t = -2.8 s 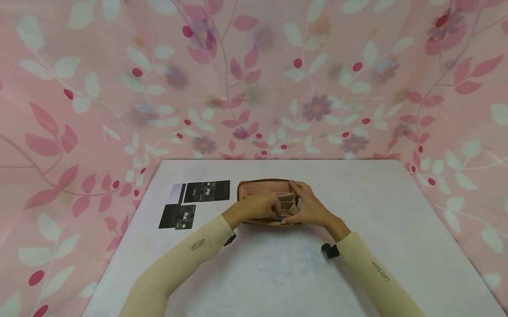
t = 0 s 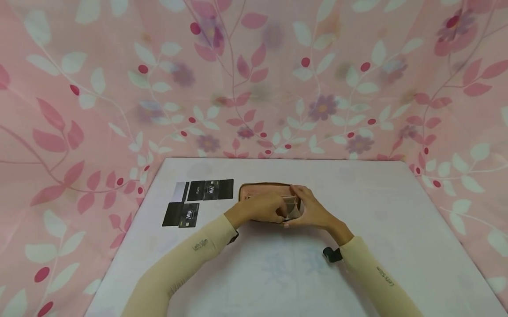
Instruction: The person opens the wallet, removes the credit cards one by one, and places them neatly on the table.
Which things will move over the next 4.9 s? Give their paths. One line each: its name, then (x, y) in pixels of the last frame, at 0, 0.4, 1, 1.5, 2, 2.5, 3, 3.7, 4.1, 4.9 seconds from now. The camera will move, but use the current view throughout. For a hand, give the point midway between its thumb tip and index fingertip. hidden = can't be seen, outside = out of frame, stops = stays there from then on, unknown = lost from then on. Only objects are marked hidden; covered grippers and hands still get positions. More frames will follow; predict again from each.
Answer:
black VIP card: hidden hidden hidden (286, 212) (268, 197) (229, 196) (213, 203) (208, 212) stops

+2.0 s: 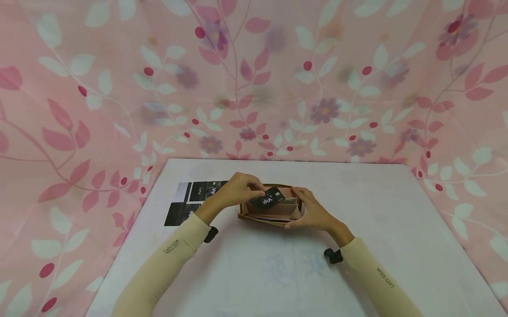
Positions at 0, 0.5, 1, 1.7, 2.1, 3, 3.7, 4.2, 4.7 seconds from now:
black VIP card: (270, 198) (231, 197) (215, 204) (210, 212) stops
left hand: (263, 195) (222, 194) (206, 201) (200, 211) (205, 210) (219, 208) (258, 215) (258, 221) (254, 219)

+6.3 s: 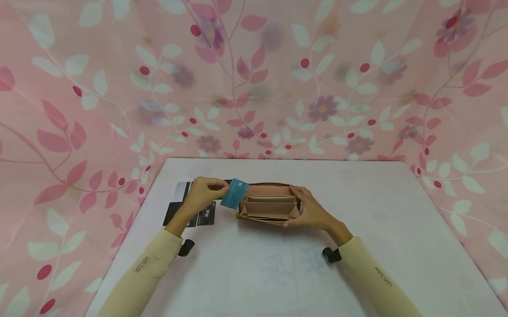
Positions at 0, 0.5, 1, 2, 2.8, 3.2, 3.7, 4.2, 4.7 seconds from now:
light blue card: (234, 194) (224, 204) (223, 212) stops
dark blue VIP card: hidden hidden hidden hidden hidden hidden (290, 212) (279, 205) (228, 187)
left hand: (226, 190) (215, 200) (214, 209) (267, 212) (282, 224) (282, 224) (280, 211) (269, 203) (217, 187)

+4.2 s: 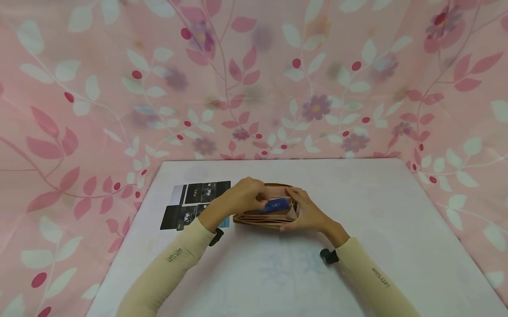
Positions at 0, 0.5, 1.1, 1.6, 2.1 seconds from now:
dark blue VIP card: (275, 205) (224, 189) (174, 195) (153, 204) hidden
left hand: (264, 204) (212, 188) (159, 196) (139, 205) unknown

